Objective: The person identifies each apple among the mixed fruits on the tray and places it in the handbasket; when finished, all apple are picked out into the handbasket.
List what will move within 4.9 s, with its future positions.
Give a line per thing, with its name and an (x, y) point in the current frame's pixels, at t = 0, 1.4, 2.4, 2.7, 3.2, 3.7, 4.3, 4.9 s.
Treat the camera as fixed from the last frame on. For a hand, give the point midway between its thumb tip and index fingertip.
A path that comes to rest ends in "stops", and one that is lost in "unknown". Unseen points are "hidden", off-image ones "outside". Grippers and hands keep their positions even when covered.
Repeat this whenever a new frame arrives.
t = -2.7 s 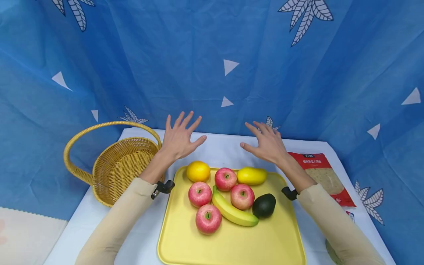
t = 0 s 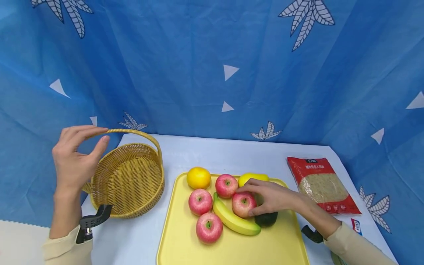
left hand: (102, 133) (71, 143) stops
right hand: (241, 205) (240, 209) (239, 210) (239, 209) (239, 208) (238, 209) (236, 209) (233, 209)

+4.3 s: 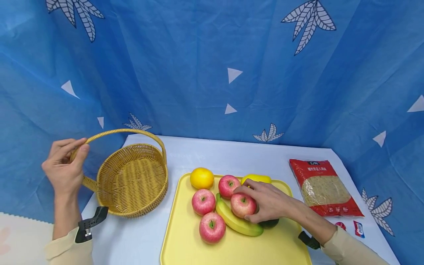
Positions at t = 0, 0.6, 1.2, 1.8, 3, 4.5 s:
red apple: (243, 204) (240, 204) (233, 203) (226, 198) (211, 193) (185, 186)
right hand: (239, 208) (236, 208) (229, 207) (221, 203) (206, 197) (179, 190)

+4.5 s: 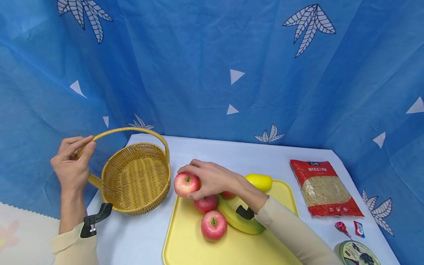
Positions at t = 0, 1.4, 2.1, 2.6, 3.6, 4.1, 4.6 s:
red apple: (187, 184) (165, 176) (154, 176) (152, 175) (146, 174) (142, 172) (137, 169)
right hand: (182, 188) (158, 179) (149, 178) (145, 178) (139, 177) (135, 175) (130, 171)

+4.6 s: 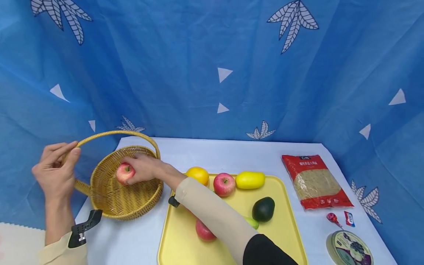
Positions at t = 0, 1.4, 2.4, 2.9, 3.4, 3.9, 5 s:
right hand: (120, 175) (122, 174) (122, 174) (122, 173) (128, 176) (144, 180) (194, 202)

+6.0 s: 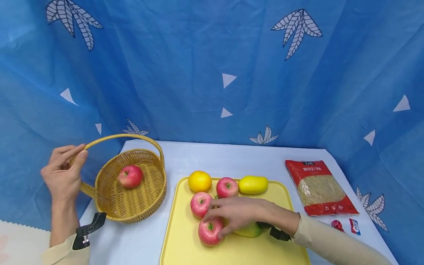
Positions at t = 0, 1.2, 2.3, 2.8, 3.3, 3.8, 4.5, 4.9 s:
red apple: (211, 231) (211, 240) (210, 241) (209, 240) (207, 239) (206, 239) (203, 238) (200, 239)
right hand: (209, 234) (209, 247) (207, 247) (205, 246) (203, 245) (201, 246) (199, 245) (197, 246)

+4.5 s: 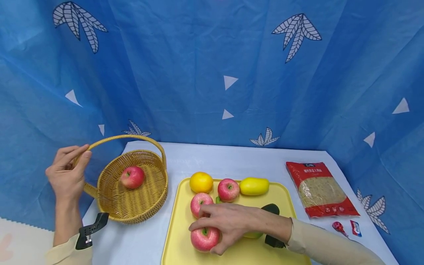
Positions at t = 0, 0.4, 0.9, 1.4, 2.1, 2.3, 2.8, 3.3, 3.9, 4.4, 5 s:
red apple: (205, 237) (202, 237) (200, 237) (199, 236) (196, 228) (196, 226) (194, 223) (192, 216) (190, 211) (189, 209) (187, 207)
right hand: (200, 245) (198, 246) (195, 246) (194, 244) (191, 237) (191, 234) (188, 232) (185, 224) (182, 218) (180, 216) (179, 214)

